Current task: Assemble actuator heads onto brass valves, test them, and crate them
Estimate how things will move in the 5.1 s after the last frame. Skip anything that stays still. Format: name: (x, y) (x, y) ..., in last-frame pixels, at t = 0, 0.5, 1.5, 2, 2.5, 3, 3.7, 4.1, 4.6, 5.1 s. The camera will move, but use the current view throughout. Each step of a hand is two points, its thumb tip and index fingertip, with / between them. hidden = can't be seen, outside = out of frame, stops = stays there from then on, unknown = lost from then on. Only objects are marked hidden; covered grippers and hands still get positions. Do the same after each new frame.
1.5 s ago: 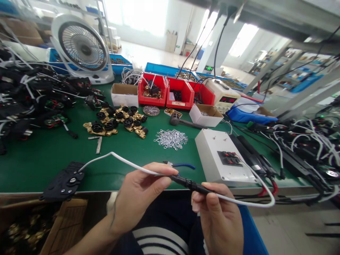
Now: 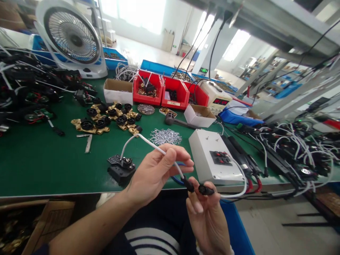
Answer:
black actuator head with white cable: (121, 170) (124, 170) (127, 169) (126, 167) (124, 170) (129, 181) (144, 211) (165, 182) (167, 187) (169, 193)
white test lead with black connector: (206, 191) (204, 195) (211, 191) (206, 198) (218, 202) (210, 200) (189, 204) stops
left hand: (178, 147)/(187, 159) (182, 188)/(187, 183) (182, 186)/(188, 179) (145, 157)/(140, 146) (128, 180)/(123, 157) unknown
right hand: (217, 190)/(207, 183) (218, 198)/(207, 187) (219, 188)/(210, 185) (214, 196)/(205, 191) (225, 205)/(215, 194) (220, 198)/(210, 194) (184, 226)/(184, 190) (163, 208)/(172, 168) (209, 134)/(206, 137) (211, 132)/(206, 138)

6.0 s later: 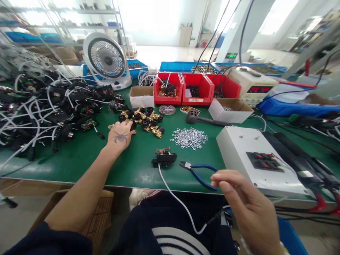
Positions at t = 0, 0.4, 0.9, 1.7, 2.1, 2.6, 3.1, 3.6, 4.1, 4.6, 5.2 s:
black actuator head with white cable: (165, 158) (165, 158) (165, 158) (168, 151) (177, 153) (178, 161) (175, 163) (181, 163) (188, 169) (185, 167) (186, 165)
brass valve with black collar: (131, 126) (173, 163) (203, 192) (196, 190) (187, 192) (196, 197) (196, 205) (186, 198) (190, 204) (190, 201) (191, 200)
left hand: (135, 130)/(134, 124) (178, 169)/(173, 152) (209, 202)/(206, 182) (169, 146)/(170, 140) (165, 147)/(177, 138) (172, 163)/(180, 142) (166, 162)/(177, 142) (171, 165)/(179, 141) (186, 176)/(188, 143) (179, 172)/(182, 139) (180, 170)/(182, 139)
right hand: (220, 179)/(213, 179) (189, 194)/(191, 163) (199, 206)/(196, 179) (208, 204)/(195, 180) (195, 207)/(189, 178) (198, 215)/(198, 180) (194, 218)/(198, 186) (194, 215)/(188, 182) (205, 210)/(194, 186) (197, 210)/(193, 182) (203, 209)/(193, 181)

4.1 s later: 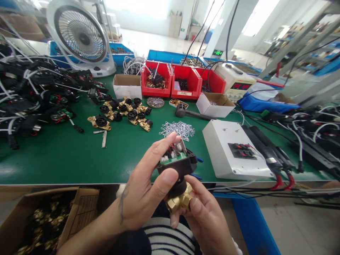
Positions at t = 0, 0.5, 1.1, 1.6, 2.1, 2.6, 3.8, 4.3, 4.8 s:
black actuator head with white cable: (177, 161) (174, 159) (174, 157) (177, 159) (184, 170) (178, 167) (162, 144) (161, 145) (164, 149)
brass valve with black collar: (178, 196) (178, 192) (180, 191) (181, 193) (192, 190) (192, 190) (184, 193) (188, 199) (186, 196)
left hand: (175, 167)/(177, 134) (167, 164)/(171, 130) (169, 162)/(171, 130) (178, 175)/(168, 130) (188, 190)/(182, 151) (184, 182)/(176, 141) (142, 135)/(157, 124) (142, 137)/(156, 125) (157, 149)/(158, 124)
right hand: (192, 199)/(183, 177) (185, 200)/(181, 173) (190, 198)/(182, 172) (195, 197)/(183, 174) (194, 193)/(183, 174) (195, 194)/(183, 175) (195, 206)/(186, 176) (186, 212)/(192, 183) (188, 210)/(189, 177)

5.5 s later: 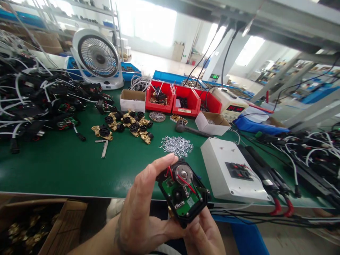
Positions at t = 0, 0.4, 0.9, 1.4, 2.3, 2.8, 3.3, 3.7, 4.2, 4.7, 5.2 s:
black actuator head with white cable: (182, 190) (183, 192) (168, 167) (177, 173) (183, 164) (195, 180) (175, 172) (179, 174) (190, 180) (172, 165) (155, 162)
brass valve with black collar: (172, 213) (172, 215) (178, 212) (178, 207) (184, 188) (201, 214) (184, 201) (188, 205) (199, 213) (179, 186) (162, 175)
left hand: (187, 216)/(148, 163) (189, 219)/(144, 170) (154, 160)/(165, 144) (174, 178)/(178, 150) (185, 201)/(174, 151) (195, 219)/(188, 170) (179, 203)/(171, 164) (183, 208)/(172, 166) (196, 216)/(183, 173) (176, 192)/(166, 162) (160, 178)/(151, 160)
right hand: (193, 214)/(183, 188) (193, 216)/(183, 189) (189, 229)/(179, 192) (187, 210)/(180, 186) (195, 185)/(186, 177) (231, 172)/(199, 161) (220, 160)/(202, 148) (217, 146)/(217, 143) unknown

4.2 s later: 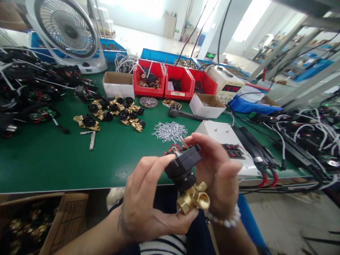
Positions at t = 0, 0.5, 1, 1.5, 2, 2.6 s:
black actuator head with white cable: (183, 164) (164, 151) (148, 149) (150, 151) (156, 157) (158, 158)
brass valve with black collar: (193, 196) (172, 171) (156, 162) (158, 166) (163, 177) (165, 181)
small metal retaining clip: hidden hidden hidden (176, 139) (164, 157) (161, 163)
left hand: (190, 198)/(175, 157) (170, 177)/(158, 147) (154, 165)/(144, 147) (157, 169)/(148, 146) (162, 179)/(152, 146) (165, 184)/(155, 147)

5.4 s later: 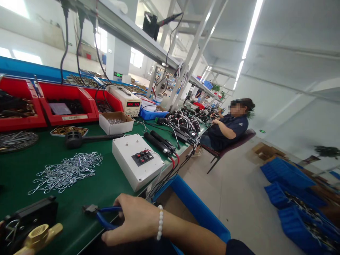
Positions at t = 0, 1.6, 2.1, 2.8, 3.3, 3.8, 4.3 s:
blue-handled cutting pliers: (104, 213) (67, 209) (98, 184) (132, 155) (156, 144) (123, 177) (127, 172)
right hand: outside/(113, 213) (69, 207)/(54, 202) unknown

